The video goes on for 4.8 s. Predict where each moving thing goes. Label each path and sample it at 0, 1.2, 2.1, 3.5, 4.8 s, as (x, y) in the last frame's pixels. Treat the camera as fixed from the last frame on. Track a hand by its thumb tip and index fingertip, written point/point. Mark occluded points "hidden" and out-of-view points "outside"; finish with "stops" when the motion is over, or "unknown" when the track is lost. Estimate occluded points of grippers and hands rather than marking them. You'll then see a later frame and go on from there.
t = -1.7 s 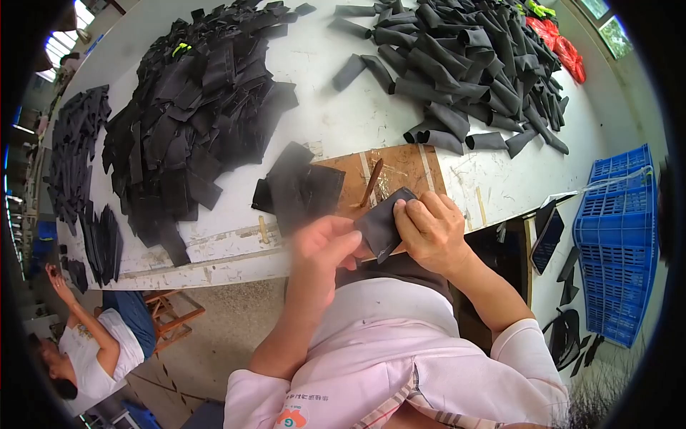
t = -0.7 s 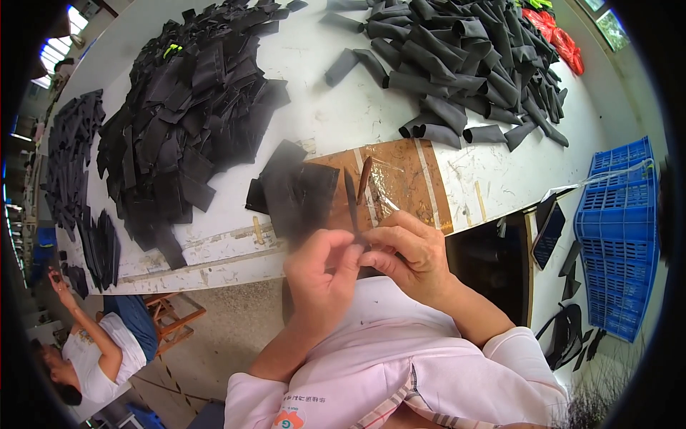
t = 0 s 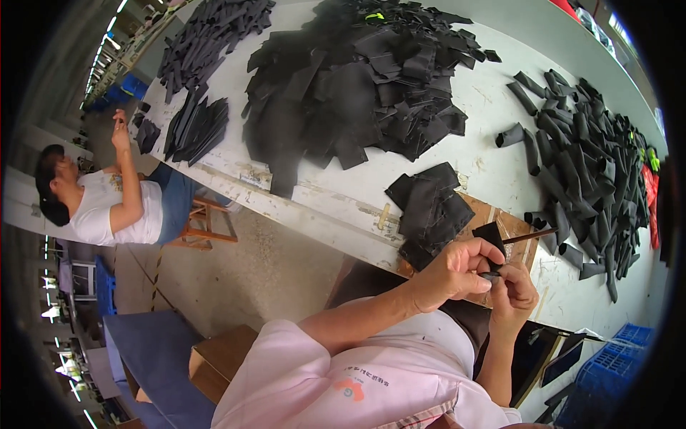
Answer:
black fabric sleeve: (491, 249) (507, 307) (497, 288) (499, 237) (489, 236)
left hand: (486, 284)/(499, 265) (498, 319)/(505, 308) (498, 279)/(496, 270) (495, 218)/(507, 207) (483, 218)/(495, 207)
right hand: (493, 278)/(497, 277) (516, 292)/(508, 299) (507, 287)/(504, 296) (531, 223)/(517, 243) (512, 221)/(505, 240)

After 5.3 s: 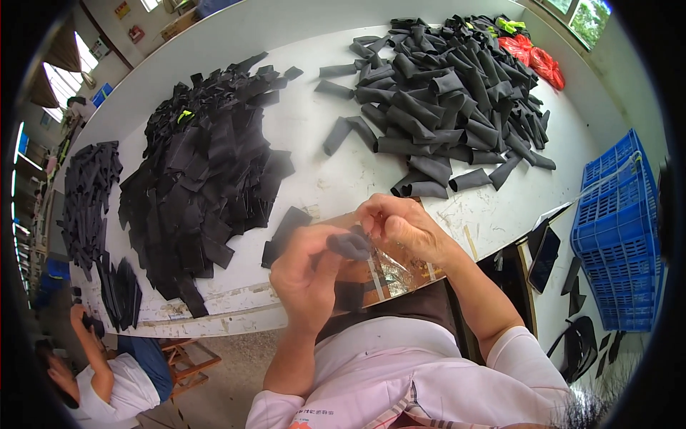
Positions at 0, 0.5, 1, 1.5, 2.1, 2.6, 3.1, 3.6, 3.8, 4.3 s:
black fabric sleeve: (349, 246) (342, 248) (353, 242) (338, 255) (387, 135) (418, 116) (447, 99) stops
black fabric sleeve: (347, 296) (347, 296) (347, 296) (347, 296) (327, 295) (359, 290) (386, 309) (384, 309) (385, 316) (379, 325)
left hand: (342, 247)/(344, 239) (348, 248)/(348, 233) (375, 242)/(371, 235) (303, 246)/(314, 238) (330, 285)/(323, 273) (352, 300)/(354, 294) (383, 335)/(393, 330) (334, 320)/(329, 306) (336, 300)/(339, 288) (345, 324)/(344, 316)
right hand: (376, 229)/(362, 220) (356, 270)/(363, 250) (353, 266)/(366, 252) (354, 270)/(373, 254) (408, 79)/(386, 123) (371, 274)/(379, 282) (366, 292)/(366, 282) (375, 305)/(382, 302) (375, 314)/(376, 306) (372, 321)/(370, 313)

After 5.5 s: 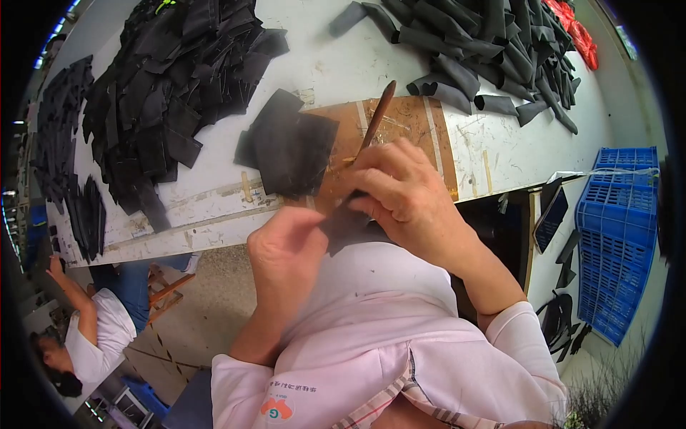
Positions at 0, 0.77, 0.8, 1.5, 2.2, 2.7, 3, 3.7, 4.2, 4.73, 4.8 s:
black fabric sleeve: (345, 222) (346, 201) (348, 199) (360, 252) (383, 215) (419, 104) (405, 108) (371, 146) (374, 129) (367, 114) (408, 135)
left hand: (326, 238)/(329, 227) (335, 214)/(328, 188) (336, 218)/(330, 187) (340, 257)/(358, 204) (312, 114)/(374, 69) (350, 88)/(364, 67) (351, 92)/(364, 69) (360, 143)/(354, 114) (353, 122)/(354, 113) (413, 123)/(400, 108) (425, 140)/(414, 126)
right hand: (362, 209)/(366, 187) (358, 209)/(359, 194) (358, 211)/(360, 197) (369, 207)/(368, 223) (398, 103)/(406, 127) (397, 79)/(392, 91) (398, 94)/(397, 103) (372, 119)/(376, 143) (371, 157)/(381, 117) (370, 156)/(379, 142) (371, 160)/(374, 149)

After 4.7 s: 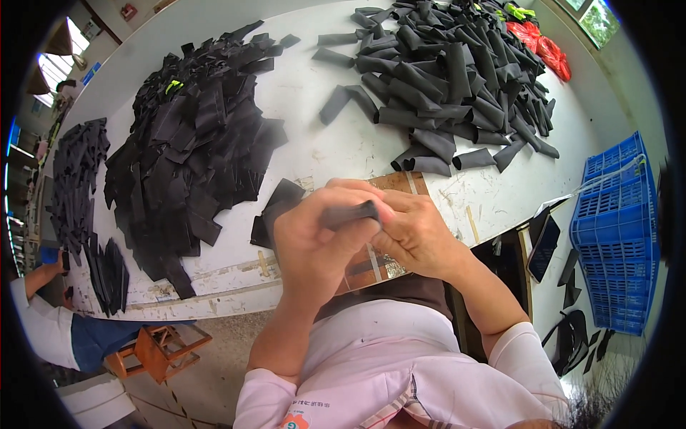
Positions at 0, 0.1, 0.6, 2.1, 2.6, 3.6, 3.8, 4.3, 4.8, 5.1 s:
black fabric sleeve: (349, 214) (384, 222) (379, 222) hidden hidden hidden hidden hidden hidden hidden
black fabric sleeve: hidden hidden hidden hidden (273, 240) (356, 271) (366, 264) (362, 263) (349, 262) (347, 256)
left hand: (379, 222)/(372, 209) (396, 225)/(387, 215) (379, 216)/(370, 211) (311, 238)/(285, 228) (263, 245)/(269, 242) (327, 270)/(334, 254) (336, 278)/(334, 269) (351, 287)/(356, 281) (346, 277)/(346, 276) (354, 279)/(349, 275)
right hand: (359, 238)/(366, 226) (361, 240)/(363, 230) (364, 239)/(365, 227) (393, 226)/(389, 235) (381, 246)/(386, 247) (360, 277)/(361, 269) (364, 274)/(372, 265) (376, 279)/(375, 271) (363, 301)/(367, 275) (365, 287)/(364, 274)

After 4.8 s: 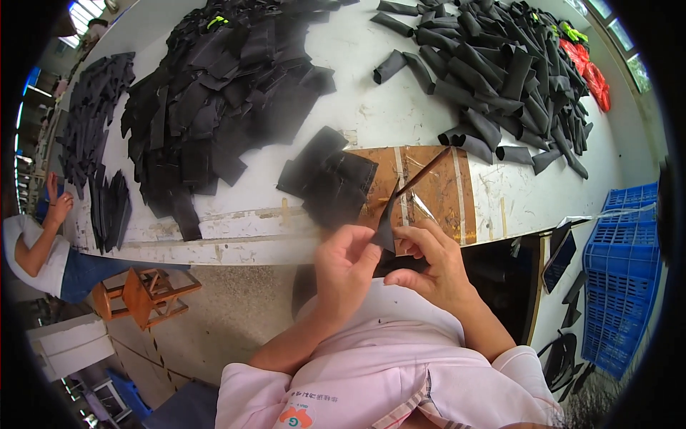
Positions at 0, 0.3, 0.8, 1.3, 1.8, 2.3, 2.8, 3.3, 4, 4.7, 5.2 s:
black fabric sleeve: (386, 225) (387, 217) (388, 206) (378, 210) (385, 223) (394, 234) (391, 242) (406, 243) (396, 255) (428, 161) (403, 154)
left hand: (380, 240)/(379, 239) (389, 244)/(385, 238) (384, 232)/(384, 219) (399, 234)/(396, 225) (386, 228)/(384, 217) (390, 237)/(389, 219) (380, 240)/(379, 226) (410, 268)/(410, 235) (387, 252)/(378, 245) (398, 135)/(425, 121) (377, 138)/(398, 120)
right hand: (393, 270)/(403, 242) (399, 255)/(402, 239) (408, 232)/(407, 227) (417, 230)/(412, 219) (408, 228)/(402, 217) (403, 236)/(402, 234) (404, 230)/(401, 237) (423, 240)/(419, 242) (405, 256)/(413, 257) (447, 137)/(443, 167) (425, 138)/(425, 169)

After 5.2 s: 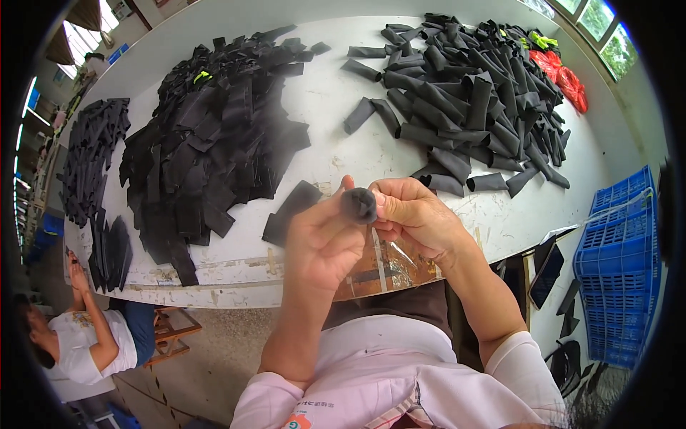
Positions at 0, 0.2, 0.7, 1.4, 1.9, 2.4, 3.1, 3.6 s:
black fabric sleeve: (359, 206) (364, 214) (363, 232) (376, 230) (360, 228) (368, 225) (347, 238) hidden
left hand: (337, 194)/(354, 176) (345, 210)/(357, 193) (345, 229)/(353, 208) (363, 228)/(362, 214) (355, 228)/(353, 216) (389, 229)/(385, 216) (330, 218)/(332, 213) (286, 211)/(269, 199)
right hand: (374, 191)/(379, 217) (379, 199)/(380, 223) (369, 213)/(371, 234) (383, 213)/(382, 216) (368, 247)/(381, 234) (370, 241)/(373, 230) (359, 253)/(383, 245) (475, 120)/(450, 140)

